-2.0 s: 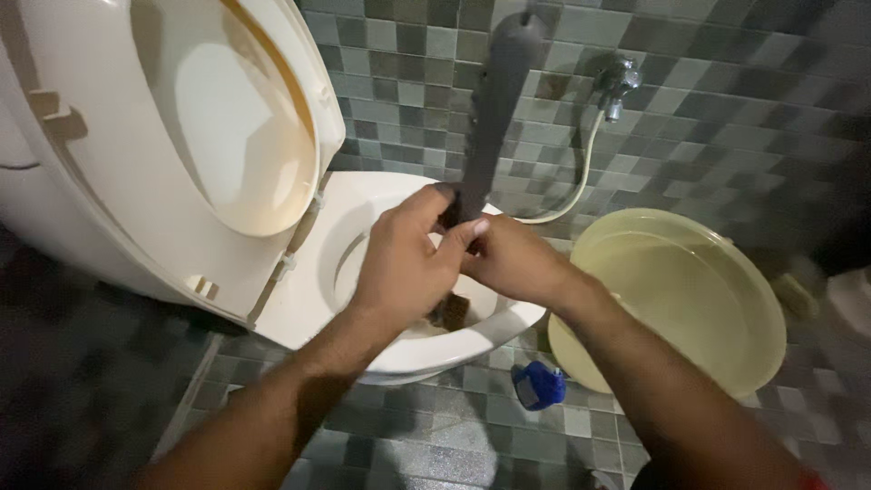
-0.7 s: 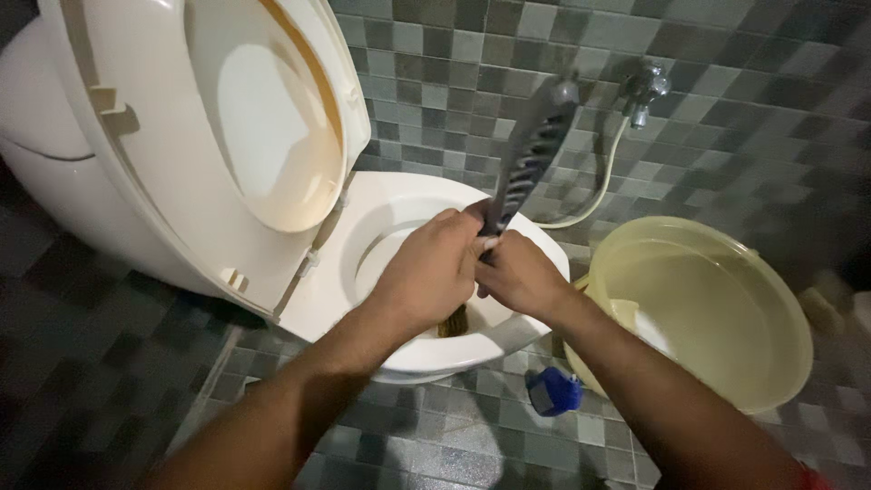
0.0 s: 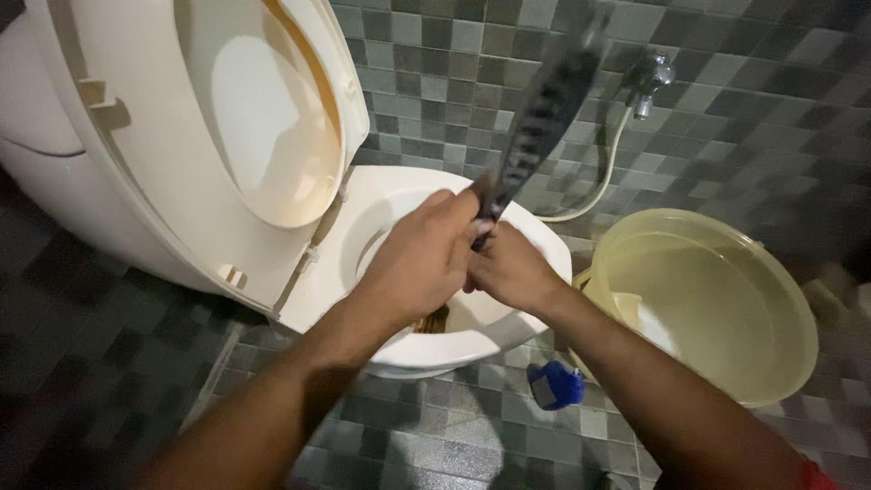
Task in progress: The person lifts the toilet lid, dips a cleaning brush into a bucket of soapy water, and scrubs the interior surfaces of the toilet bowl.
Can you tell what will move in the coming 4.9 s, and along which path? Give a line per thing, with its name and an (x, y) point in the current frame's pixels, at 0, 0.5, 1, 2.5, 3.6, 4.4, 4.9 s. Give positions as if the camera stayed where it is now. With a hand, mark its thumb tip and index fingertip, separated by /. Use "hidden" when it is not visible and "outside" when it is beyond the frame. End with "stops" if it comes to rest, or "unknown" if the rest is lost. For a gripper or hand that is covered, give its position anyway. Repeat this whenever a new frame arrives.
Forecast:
dark gray toilet brush: (495, 204) (494, 230) (486, 255) (459, 226) (455, 226) stops
left hand: (467, 231)/(484, 210) (476, 251)/(498, 215) (468, 274)/(478, 253) (473, 244)/(473, 207) (456, 240)/(456, 206) (468, 234)/(451, 213) (460, 234)/(447, 211)
right hand: (452, 254)/(458, 265) (447, 263)/(440, 262) (439, 278)/(435, 261) (434, 258)/(425, 248) (434, 262)/(421, 255) (433, 262)/(421, 262) (436, 265)/(426, 261)

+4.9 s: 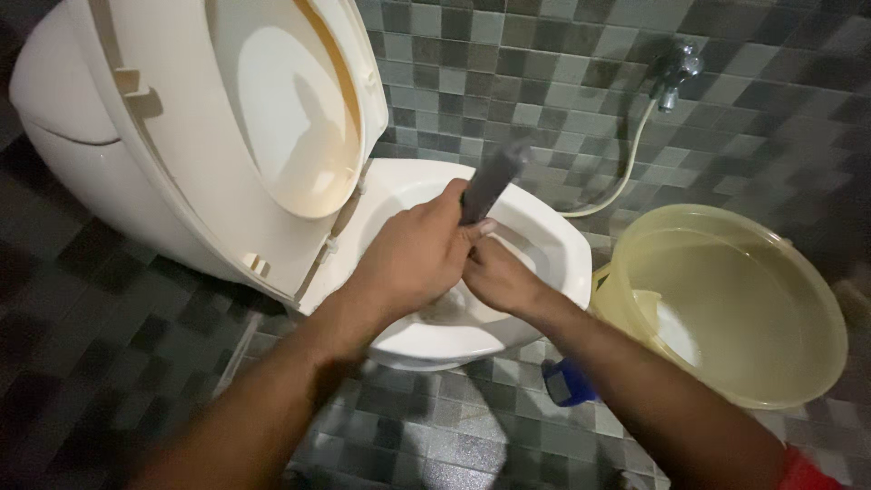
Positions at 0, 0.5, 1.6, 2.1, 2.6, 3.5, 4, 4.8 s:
dark gray toilet brush: (471, 215) (469, 216) (468, 204) (462, 202) (457, 223) (455, 239) (433, 241) (451, 228)
left hand: (481, 225)/(468, 202) (477, 227)/(466, 196) (487, 211)/(473, 176) (479, 206)/(459, 188) (470, 225)/(458, 212) (465, 235)/(454, 222) (440, 210)/(425, 200) (467, 213)/(457, 191)
right hand: (454, 257)/(444, 252) (450, 250)/(441, 252) (453, 246)/(452, 244) (460, 251)/(473, 246) (456, 244)/(466, 237) (461, 252)/(474, 253) (441, 257)/(446, 225) (451, 249)/(459, 235)

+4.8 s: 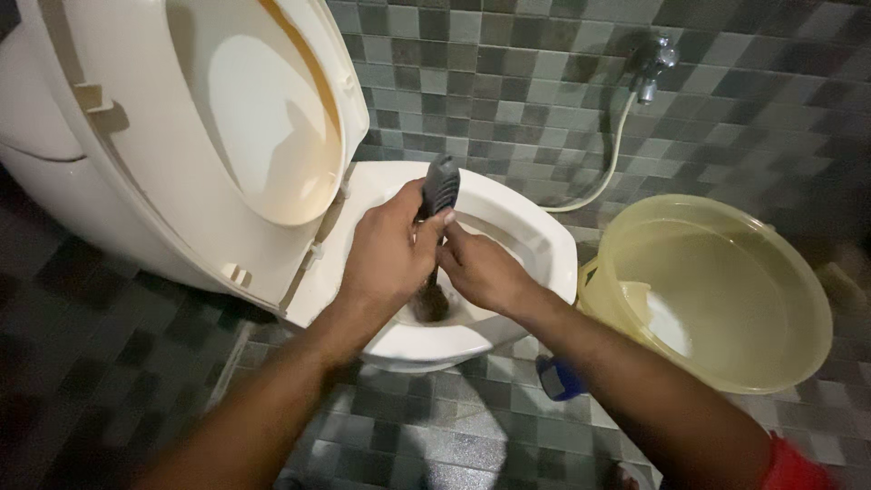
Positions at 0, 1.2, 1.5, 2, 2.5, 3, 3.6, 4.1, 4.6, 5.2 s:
dark gray toilet brush: (434, 229) (452, 229) (449, 227) (447, 227) (445, 227) (442, 209) (453, 212) (455, 223) stops
left hand: (447, 214)/(436, 191) (480, 229)/(455, 194) (478, 228)/(453, 202) (475, 226)/(447, 206) (482, 235)/(445, 212) (471, 205)/(437, 180) (475, 211)/(446, 182) (472, 219)/(456, 183) (464, 227)/(456, 185) (470, 231)/(454, 202)
right hand: (436, 249)/(444, 235) (452, 249)/(456, 255) (444, 254)/(441, 257) (442, 254)/(444, 264) (439, 262)/(440, 269) (437, 252)/(470, 260) (453, 252)/(478, 256) (453, 252)/(471, 254) (455, 251)/(462, 251) (454, 255)/(459, 252)

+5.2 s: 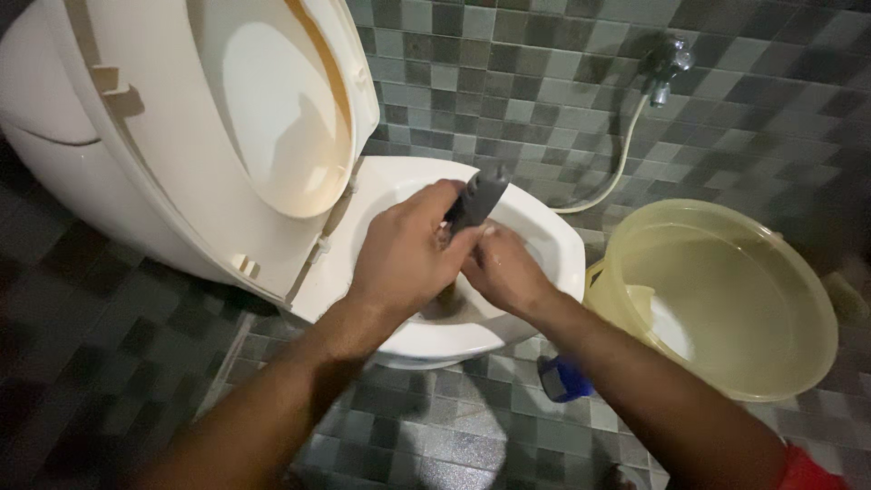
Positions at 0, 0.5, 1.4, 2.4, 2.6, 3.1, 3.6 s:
dark gray toilet brush: (460, 225) (456, 225) (449, 214) (450, 226) (442, 216) (453, 237) (451, 237)
left hand: (480, 229)/(464, 200) (484, 229)/(453, 216) (484, 220)/(449, 196) (483, 232)/(446, 212) (487, 211)/(454, 184) (502, 235)/(461, 209) (509, 242)/(458, 223)
right hand: (460, 253)/(464, 250) (453, 259)/(457, 259) (444, 255)/(447, 253) (441, 260)/(443, 257) (432, 256)/(428, 243) (443, 278)/(443, 260) (447, 275)/(446, 253)

